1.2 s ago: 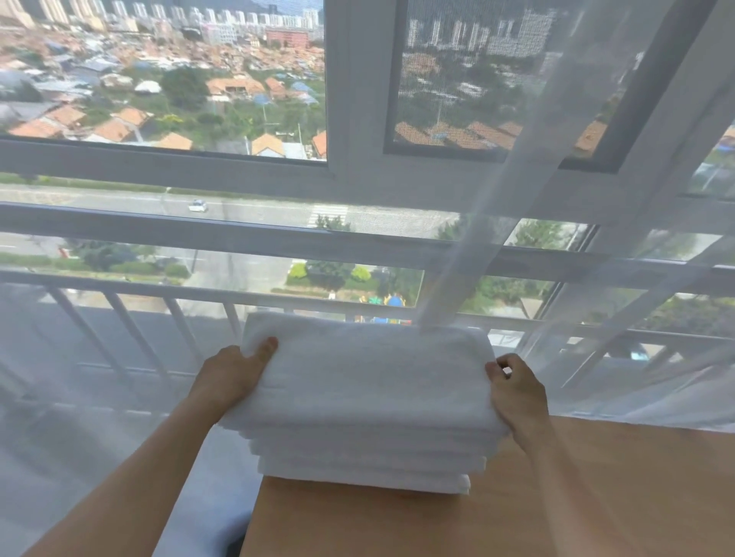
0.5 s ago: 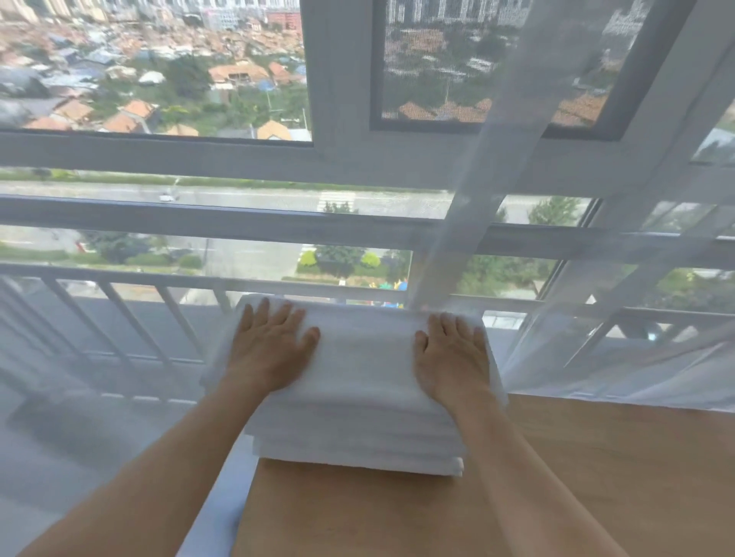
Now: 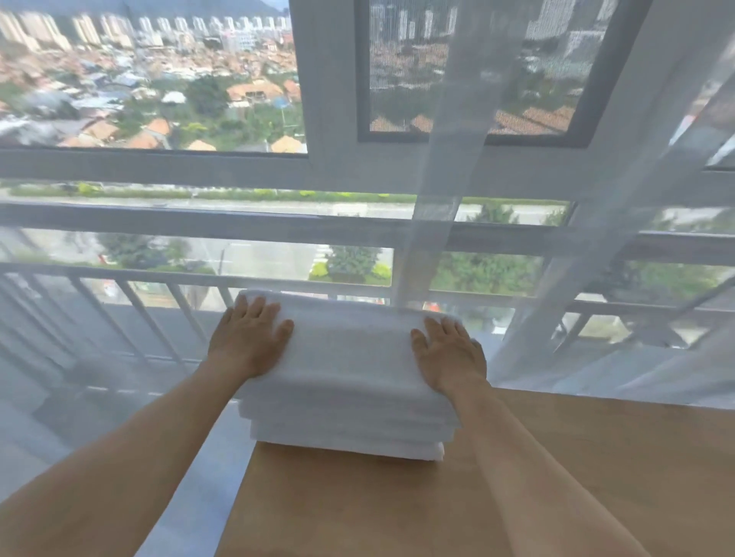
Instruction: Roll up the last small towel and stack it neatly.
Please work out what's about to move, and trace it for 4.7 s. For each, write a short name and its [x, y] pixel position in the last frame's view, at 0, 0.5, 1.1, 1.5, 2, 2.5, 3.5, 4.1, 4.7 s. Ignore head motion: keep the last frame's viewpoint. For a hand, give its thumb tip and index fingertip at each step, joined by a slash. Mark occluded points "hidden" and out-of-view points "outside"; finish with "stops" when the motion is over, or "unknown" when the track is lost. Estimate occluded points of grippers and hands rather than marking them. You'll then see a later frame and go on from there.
left hand: [286, 321]/[276, 305] [449, 467]/[444, 421] outside outside outside outside outside outside outside
right hand: [419, 331]/[429, 318] [531, 465]/[538, 449] outside outside outside outside outside outside outside

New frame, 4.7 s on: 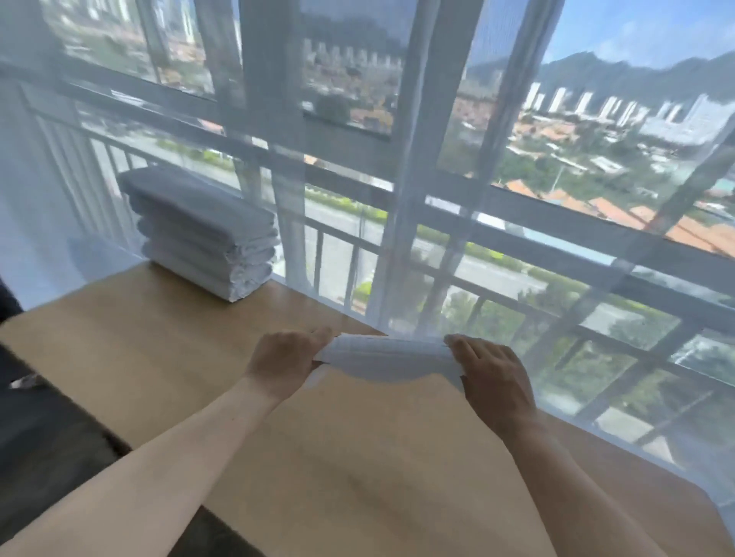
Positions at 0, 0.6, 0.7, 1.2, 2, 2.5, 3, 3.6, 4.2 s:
small white grid-textured towel: [388, 357] [214, 229] [204, 211] [188, 152] [184, 174] [185, 176] [181, 182] [181, 189] [184, 188]
left hand: [332, 355]/[337, 328] [150, 238]/[158, 210] [147, 214]/[152, 189] [146, 148]/[151, 128] [155, 170]/[159, 159] [156, 136]/[162, 160] [143, 157]/[143, 165] [150, 164]/[141, 169] [185, 176]/[202, 174]
right hand: [468, 382]/[452, 348] [286, 248]/[273, 218] [274, 229]/[261, 202] [244, 176]/[235, 151] [213, 202]/[225, 189] [234, 193]/[234, 195] [244, 197]/[249, 211] [246, 203]/[250, 213] [191, 180]/[209, 178]

